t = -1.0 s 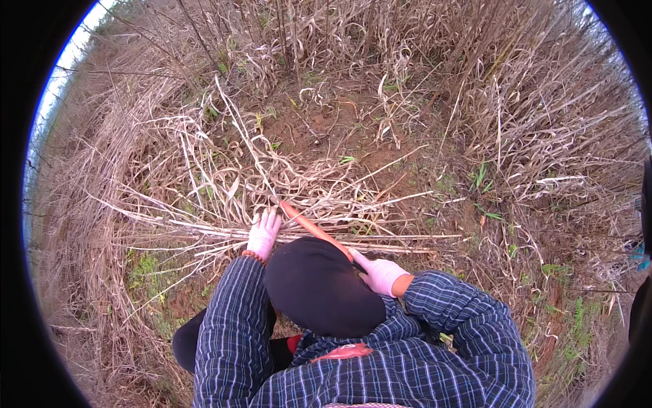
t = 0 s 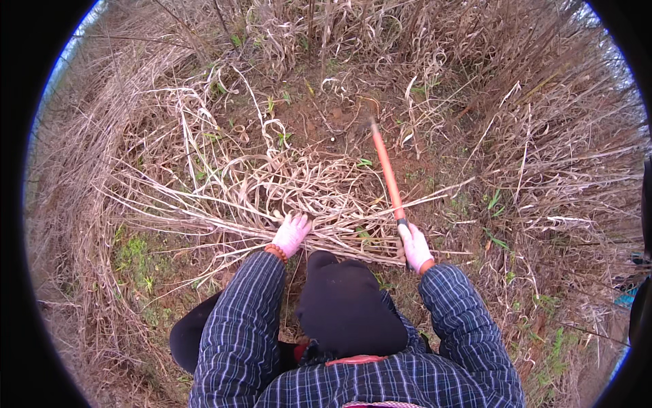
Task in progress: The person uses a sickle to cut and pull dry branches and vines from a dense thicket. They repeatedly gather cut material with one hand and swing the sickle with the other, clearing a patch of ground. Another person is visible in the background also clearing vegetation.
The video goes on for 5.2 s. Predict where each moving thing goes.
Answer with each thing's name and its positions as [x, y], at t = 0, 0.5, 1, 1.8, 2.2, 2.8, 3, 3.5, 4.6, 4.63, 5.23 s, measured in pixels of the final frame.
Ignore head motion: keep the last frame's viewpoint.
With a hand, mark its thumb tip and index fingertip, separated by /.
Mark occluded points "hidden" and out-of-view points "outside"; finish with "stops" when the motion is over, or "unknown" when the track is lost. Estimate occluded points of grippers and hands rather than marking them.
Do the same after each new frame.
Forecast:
orange-handled sickle: [389, 178] [392, 258] [440, 229] [417, 186] [355, 189] [348, 165] [345, 157] [360, 169] [396, 212] stops
bundle of cut dry stalks: [280, 222] [289, 211] [286, 212] [144, 264] [144, 389] outside outside hidden hidden hidden hidden
long thin dry stalk: hidden hidden hidden hidden [160, 250] [225, 296] [225, 296] [225, 296] [204, 169] [208, 168] [332, 175]
left hand: [300, 234]/[311, 218] [323, 222]/[339, 196] [320, 225]/[322, 213] [131, 281]/[125, 261] [147, 403]/[136, 396] outside outside [221, 309]/[208, 302] [183, 204]/[182, 200] [191, 188]/[189, 184] [336, 192]/[320, 190]
right hand: [401, 229]/[400, 232] [428, 341]/[431, 330] [437, 314]/[436, 316] [412, 258]/[406, 261] [354, 212]/[343, 224] [301, 233]/[297, 246] [331, 218]/[325, 230] [371, 205]/[365, 217] [388, 249]/[383, 260] [387, 251]/[381, 261] [395, 256]/[392, 264]

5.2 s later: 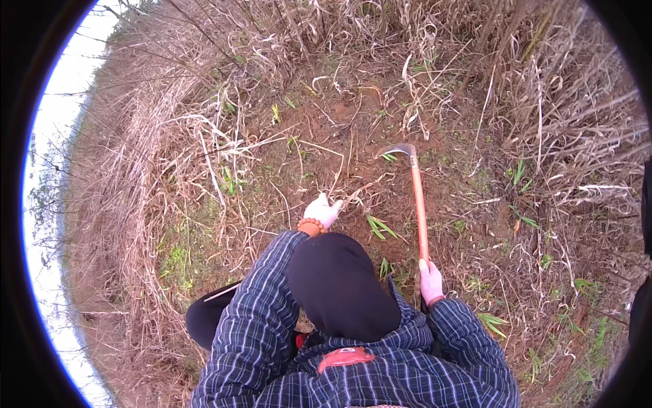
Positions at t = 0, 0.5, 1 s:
orange-handled sickle: [420, 209] [414, 207] [465, 273]
long thin dry stalk: [334, 184] [361, 182] [330, 161]
left hand: [342, 202]/[326, 202] [386, 192]/[381, 209] [333, 189]/[331, 197]
right hand: [421, 261]/[419, 270] [432, 273]/[439, 271] [454, 333]/[453, 336]

